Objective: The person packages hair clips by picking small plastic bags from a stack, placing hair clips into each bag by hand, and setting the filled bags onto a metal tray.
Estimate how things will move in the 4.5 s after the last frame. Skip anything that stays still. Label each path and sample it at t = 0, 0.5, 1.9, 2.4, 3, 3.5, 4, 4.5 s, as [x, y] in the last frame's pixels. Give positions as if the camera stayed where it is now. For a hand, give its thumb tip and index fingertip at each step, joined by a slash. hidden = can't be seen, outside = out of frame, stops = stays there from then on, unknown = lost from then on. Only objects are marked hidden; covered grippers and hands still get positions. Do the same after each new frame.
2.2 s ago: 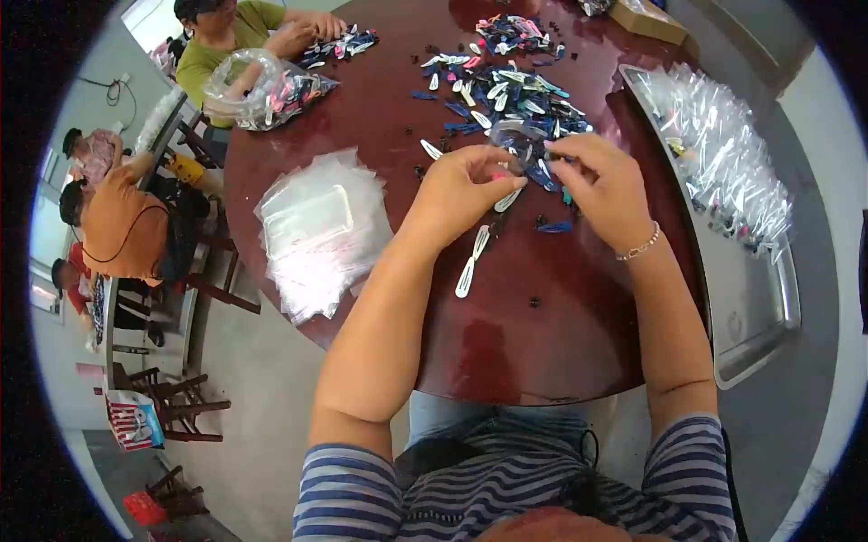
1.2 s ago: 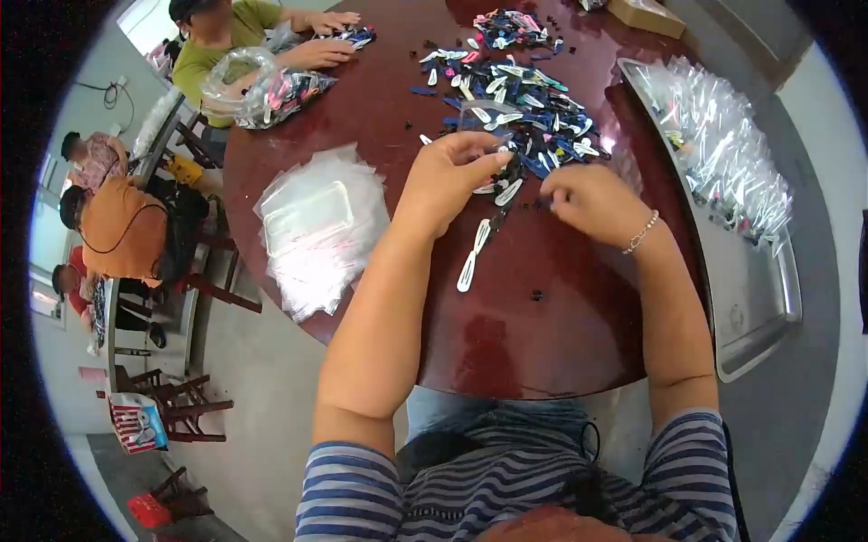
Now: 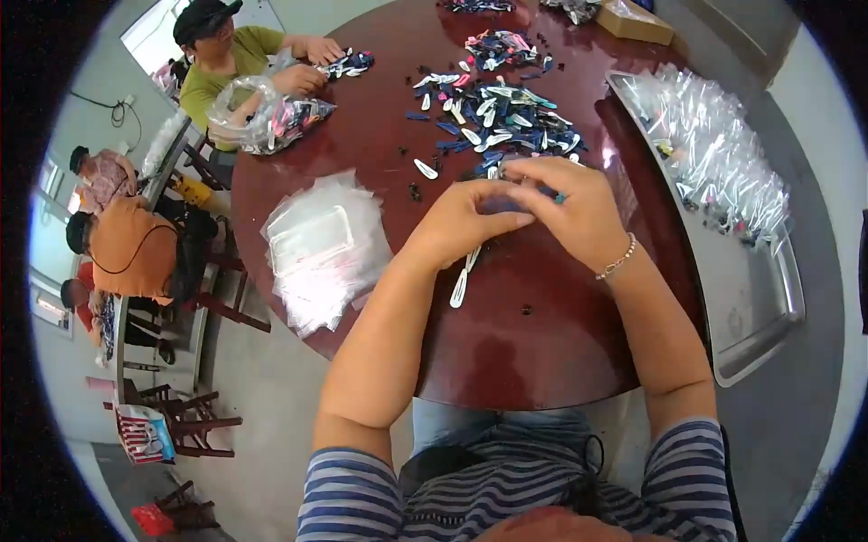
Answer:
small clear plastic bag: [503, 198] [540, 175] [664, 153] hidden hidden hidden hidden hidden
small clear plastic bag: hidden hidden hidden hidden [386, 210] [447, 160] [454, 150] [452, 153]
left hand: [525, 221]/[528, 199] [520, 207]/[524, 185] [519, 205]/[514, 194] [463, 162]/[458, 149] [459, 168]/[450, 157] [461, 166]/[443, 166] [448, 166]/[448, 174] [451, 166]/[447, 173]
right hand: [525, 186]/[520, 166] [543, 166]/[538, 156] [650, 157]/[652, 138] [408, 257]/[389, 216] [432, 233]/[415, 199] [465, 167]/[466, 172] [467, 152]/[471, 132] [478, 151]/[470, 126]

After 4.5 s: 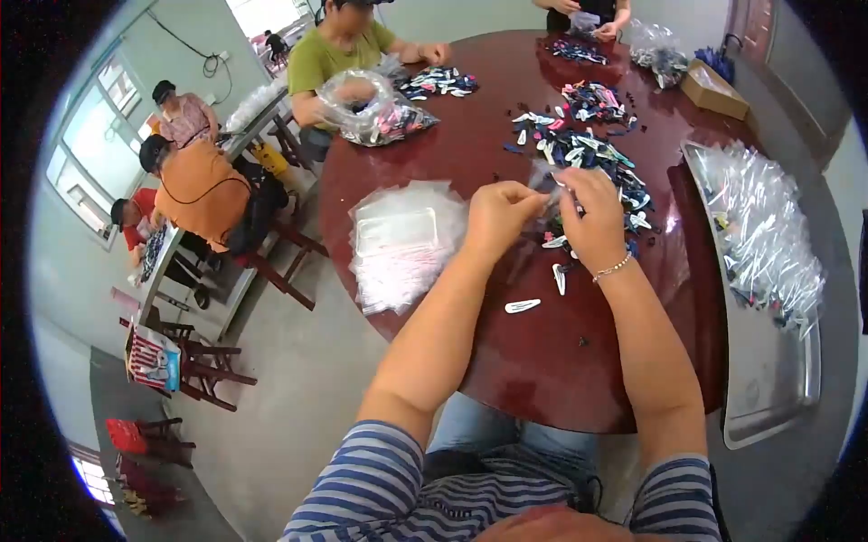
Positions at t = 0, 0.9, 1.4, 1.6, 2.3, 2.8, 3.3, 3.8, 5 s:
small clear plastic bag: [545, 188] [564, 202] [567, 205] [568, 204] [573, 205] [565, 200] [552, 193] [547, 188] [559, 196]
left hand: [541, 199]/[536, 204] [553, 228]/[555, 217] [560, 246]/[569, 223] [563, 249]/[571, 225] [569, 255]/[579, 231] [566, 233]/[569, 216] [559, 218]/[554, 205] [557, 218]/[551, 206] [562, 220]/[561, 211]
right hand: [568, 191]/[567, 169] [563, 216]/[558, 211] [554, 234]/[553, 232] [554, 234]/[551, 233] [553, 241]/[555, 242] [587, 201]/[586, 192] [586, 273]/[591, 259] [572, 249]/[566, 240] [581, 193]/[578, 182]

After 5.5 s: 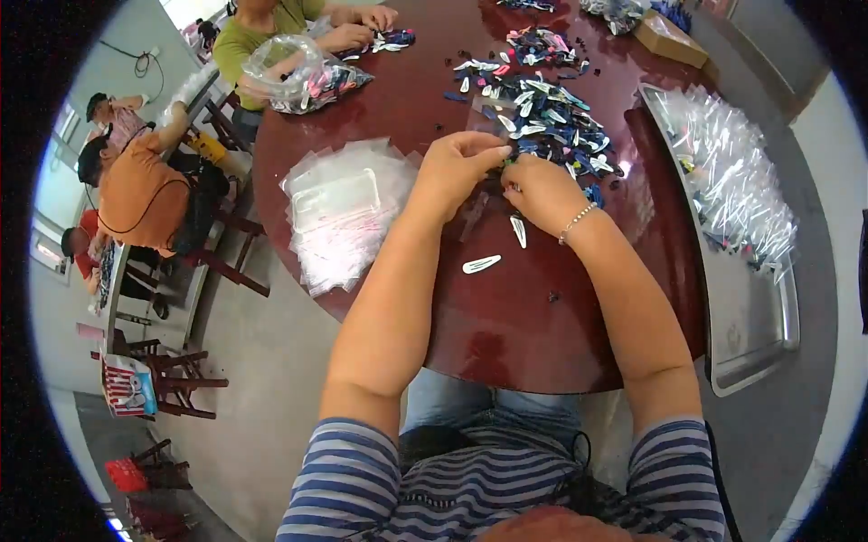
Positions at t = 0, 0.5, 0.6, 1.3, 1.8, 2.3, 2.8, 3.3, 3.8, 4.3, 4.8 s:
small clear plastic bag: [492, 127] [492, 126] [492, 125] [503, 133] [479, 126] [472, 124] [471, 123] [475, 126] [506, 136] [515, 145] [522, 131]
white snap hair clip: hidden hidden hidden [540, 199] [540, 199] [540, 198] [525, 179] hidden hidden hidden hidden
left hand: [506, 152]/[500, 145] [506, 153]/[500, 145] [506, 152]/[500, 144] [511, 164]/[505, 153] [495, 133]/[507, 143] [484, 127]/[494, 140] [483, 133]/[493, 138] [481, 127]/[496, 139] [504, 141]/[516, 152] [522, 164]/[532, 165] [514, 143]/[532, 157]
right hand: [509, 194]/[511, 187] [513, 177]/[513, 170] [512, 182]/[508, 176] [526, 138]/[538, 130] [544, 126]/[538, 116] [541, 198]/[542, 190] [533, 184]/[532, 180] [525, 192]/[527, 190] [544, 125]/[548, 120] [542, 126]/[535, 115] [536, 134]/[538, 137]

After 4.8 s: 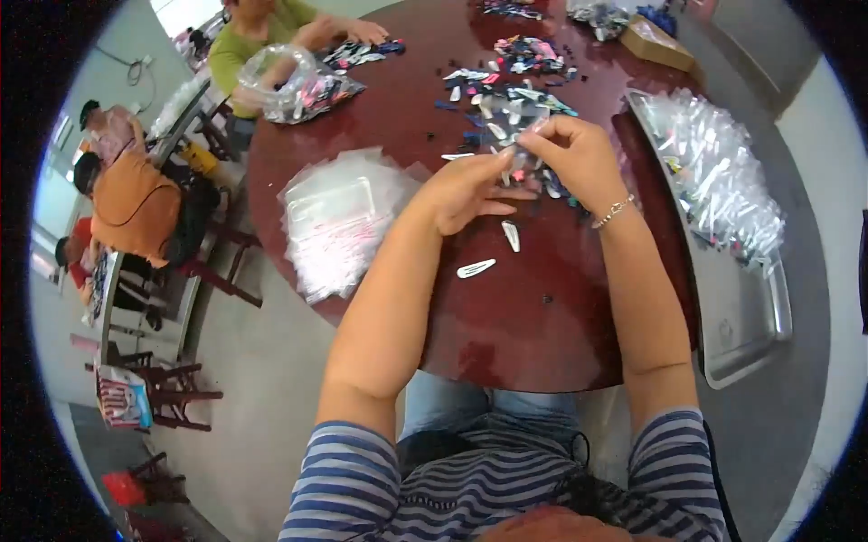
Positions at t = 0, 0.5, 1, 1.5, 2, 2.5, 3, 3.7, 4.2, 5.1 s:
small clear plastic bag: [513, 138] [704, 190] [717, 203] hidden hidden hidden hidden hidden hidden hidden
small clear plastic bag: hidden hidden hidden [437, 211] [441, 201] [501, 141] [485, 129] [495, 141] [501, 162] [518, 159]
left hand: [506, 150]/[523, 163] [516, 163]/[520, 170] [511, 163]/[515, 168] [401, 117]/[411, 116] [428, 117]/[435, 122] [485, 158]/[477, 158] [477, 143]/[475, 149] [500, 176]/[499, 171] [508, 190]/[513, 175] [517, 208]/[528, 183]
right hand: [527, 141]/[528, 144] [706, 152]/[710, 162] [717, 181]/[732, 167] [471, 225]/[469, 204] [456, 190]/[460, 185] [522, 122]/[517, 120] [535, 115]/[535, 103] [505, 158]/[510, 150] [499, 177]/[494, 172] [504, 193]/[500, 192]

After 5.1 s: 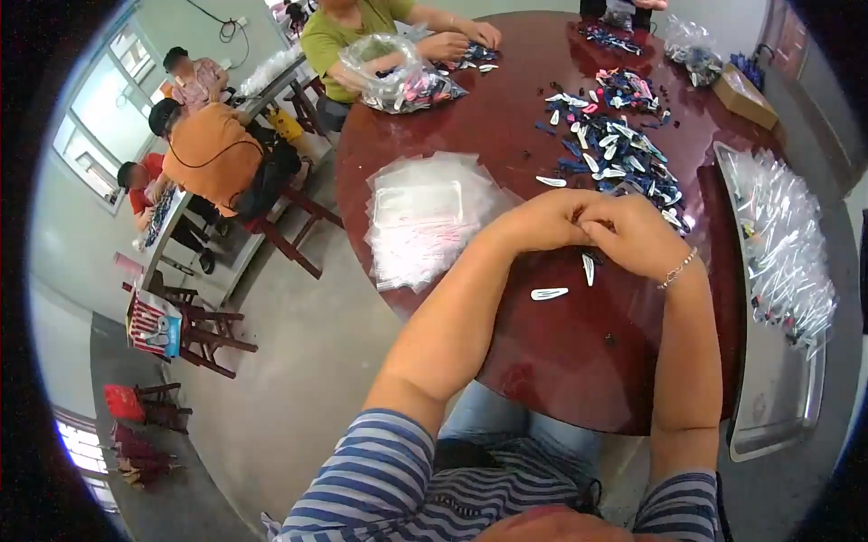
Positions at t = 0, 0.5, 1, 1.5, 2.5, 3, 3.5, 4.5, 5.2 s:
small clear plastic bag: [610, 196] [613, 190] [593, 175] [577, 163] [586, 179] [597, 187] [608, 203] [619, 222] [611, 199]
small teal claw clip: hidden hidden hidden hidden hidden [654, 246] [646, 254] [629, 277] [629, 277]
left hand: [601, 244]/[615, 222] [606, 246]/[623, 207] [595, 242]/[613, 219] [588, 195]/[583, 179] [598, 208]/[591, 193] [604, 216]/[600, 202] [612, 229]/[609, 215] [631, 259]/[633, 242] [619, 221]/[622, 214]
right hand: [592, 227]/[589, 225] [591, 224]/[585, 220] [582, 221]/[579, 211] [603, 251]/[604, 238] [608, 330]/[607, 328] [672, 238]/[670, 231] [653, 254]/[648, 248] [640, 230]/[637, 214] [665, 267]/[666, 260]

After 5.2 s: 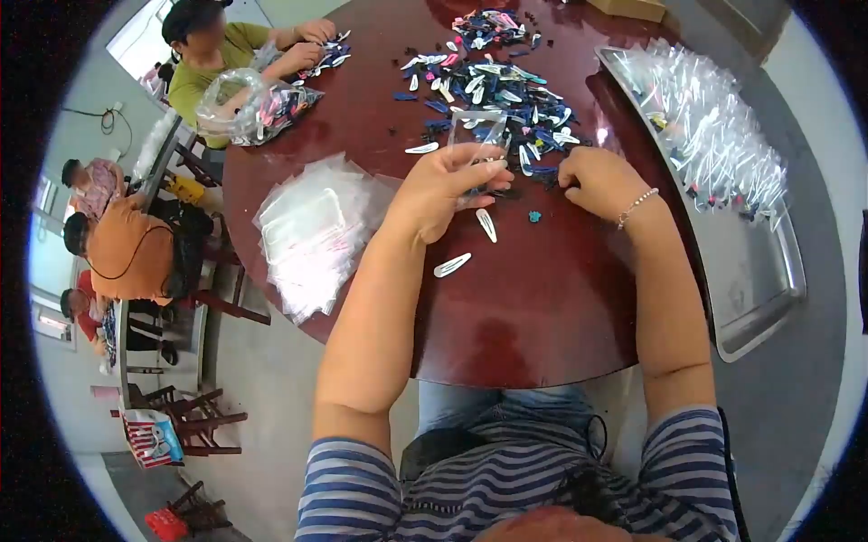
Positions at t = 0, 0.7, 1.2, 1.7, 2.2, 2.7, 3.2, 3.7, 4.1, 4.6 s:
small clear plastic bag: [479, 144] [498, 158] [490, 151] [499, 154] [487, 152] [543, 128] [710, 164] [746, 193] hidden hidden
small clear plastic bag: [381, 198] [381, 198] [381, 198] [381, 198] [381, 198] [381, 198] [381, 198] [381, 198] [394, 200] [412, 203]
left hand: [493, 164]/[499, 155] [512, 185]/[514, 176] [501, 172]/[505, 165] [511, 181]/[513, 175] [490, 146]/[514, 161] [493, 156]/[505, 164] [505, 167]/[509, 169] [503, 167]/[505, 170] [430, 127]/[438, 126] [407, 121]/[415, 121]
right hand: [573, 191]/[571, 183] [562, 129]/[557, 118] [575, 154]/[578, 139] [549, 139]/[547, 129] [518, 148]/[519, 112] [552, 125]/[556, 123] [713, 133]/[709, 130] [752, 179]/[757, 167] [572, 222]/[561, 196] [435, 209]/[432, 205]

